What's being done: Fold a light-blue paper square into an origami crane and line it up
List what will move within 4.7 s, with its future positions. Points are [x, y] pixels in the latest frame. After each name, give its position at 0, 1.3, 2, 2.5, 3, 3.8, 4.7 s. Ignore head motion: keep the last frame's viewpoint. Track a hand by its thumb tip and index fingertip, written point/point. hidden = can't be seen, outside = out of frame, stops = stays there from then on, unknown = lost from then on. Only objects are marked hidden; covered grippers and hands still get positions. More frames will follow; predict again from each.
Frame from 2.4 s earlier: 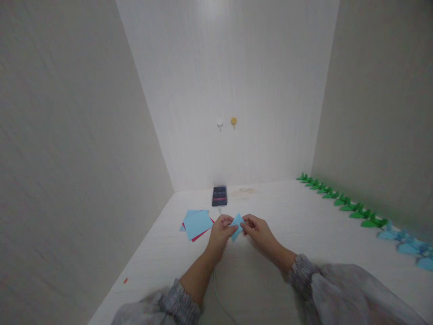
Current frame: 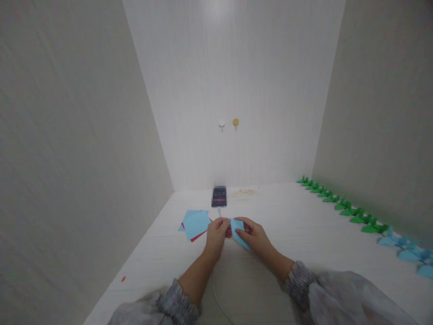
right hand: [237, 230]/[234, 221] [239, 229]/[236, 230] [241, 231]/[236, 232] [241, 229]/[237, 230] [238, 225]/[236, 230] [239, 225]/[237, 232] [240, 224]/[238, 234]

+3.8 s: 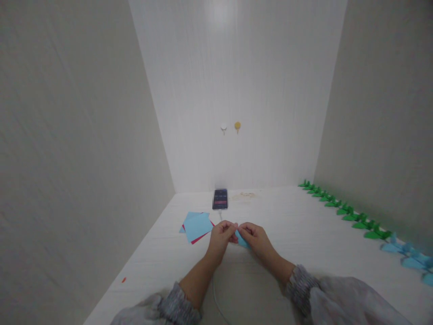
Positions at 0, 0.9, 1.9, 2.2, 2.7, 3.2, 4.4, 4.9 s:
left hand: [236, 224]/[236, 230] [233, 222]/[233, 230] [230, 220]/[230, 226] [232, 220]/[231, 225] [237, 226]/[234, 227] [236, 226]/[234, 227] [237, 223]/[237, 230] [229, 217]/[235, 225]

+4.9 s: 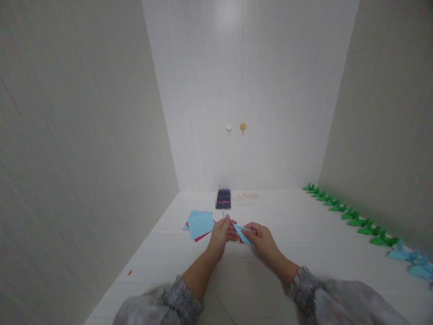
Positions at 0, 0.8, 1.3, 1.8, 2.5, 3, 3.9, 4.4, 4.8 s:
left hand: [232, 217]/[237, 225] [236, 220]/[237, 229] [240, 224]/[237, 229] [238, 224]/[234, 229] [239, 225]/[236, 230] [241, 230]/[238, 226] [240, 232]/[242, 228] [243, 233]/[238, 227] [243, 234]/[235, 225]
right hand: [243, 229]/[242, 234] [243, 230]/[242, 234] [244, 229]/[241, 235] [245, 228]/[245, 238] [244, 230]/[239, 229] [241, 239]/[240, 235] [245, 229]/[246, 233] [244, 229]/[247, 231] [246, 228]/[248, 226]

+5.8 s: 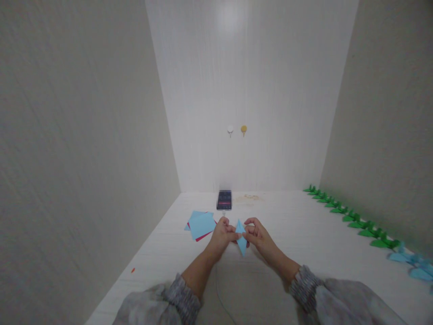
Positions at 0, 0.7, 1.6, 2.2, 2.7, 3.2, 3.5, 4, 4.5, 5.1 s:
folded light-blue origami paper: [242, 238] [242, 235] [241, 228] [244, 235] [242, 234] [243, 235] [243, 235] [242, 233] [242, 228] [243, 227]
left hand: [243, 234]/[229, 225] [239, 225]/[241, 224] [237, 224]/[235, 218] [246, 234]/[236, 221] [241, 230]/[235, 221] [242, 230]/[235, 223] [242, 230]/[234, 223] [240, 227]/[233, 220] [240, 229]/[231, 218] [243, 231]/[233, 220]
right hand: [244, 233]/[247, 225] [244, 231]/[244, 236] [246, 227]/[246, 222] [248, 228]/[246, 225] [247, 229]/[246, 223] [246, 230]/[247, 224] [246, 230]/[245, 224] [245, 233]/[246, 232] [244, 233]/[240, 229] [243, 233]/[241, 230]

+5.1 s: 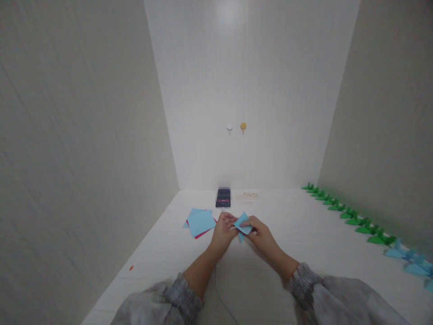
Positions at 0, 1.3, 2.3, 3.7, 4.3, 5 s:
left hand: [243, 229]/[232, 218] [241, 227]/[246, 230] [243, 228]/[247, 228] [243, 227]/[238, 223] [242, 226]/[239, 218] [245, 231]/[246, 226]
right hand: [243, 230]/[240, 228] [243, 233]/[242, 232] [242, 235]/[243, 238] [247, 227]/[246, 225] [248, 229]/[243, 222] [247, 226]/[242, 223]

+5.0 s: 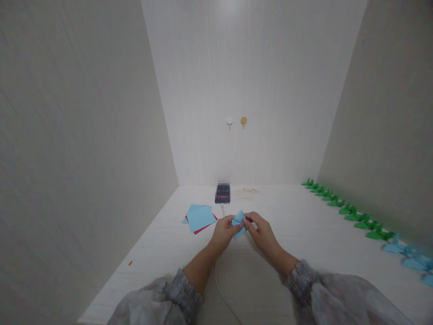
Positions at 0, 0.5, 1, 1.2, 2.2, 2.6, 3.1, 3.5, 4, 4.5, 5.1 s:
folded light-blue origami paper: [239, 222] [240, 226] [240, 228] [240, 230] [241, 228] [242, 228] [240, 231] [241, 230] [242, 228] [240, 227] [241, 230]
left hand: [244, 226]/[244, 221] [244, 231]/[244, 225] [246, 233]/[244, 230] [247, 235]/[245, 231] [248, 232]/[245, 234] [248, 233]/[244, 233] [247, 235]/[243, 234] [248, 234]/[242, 234] [249, 233]/[244, 233] [245, 229]/[241, 230] [245, 236]/[242, 234]
right hand: [246, 221]/[241, 218] [245, 221]/[240, 221] [244, 222]/[239, 223] [243, 222]/[239, 225] [246, 219]/[244, 224] [248, 217]/[244, 221] [245, 221]/[240, 224] [247, 220]/[243, 225] [250, 217]/[248, 223] [245, 222]/[245, 225] [246, 219]/[242, 222]

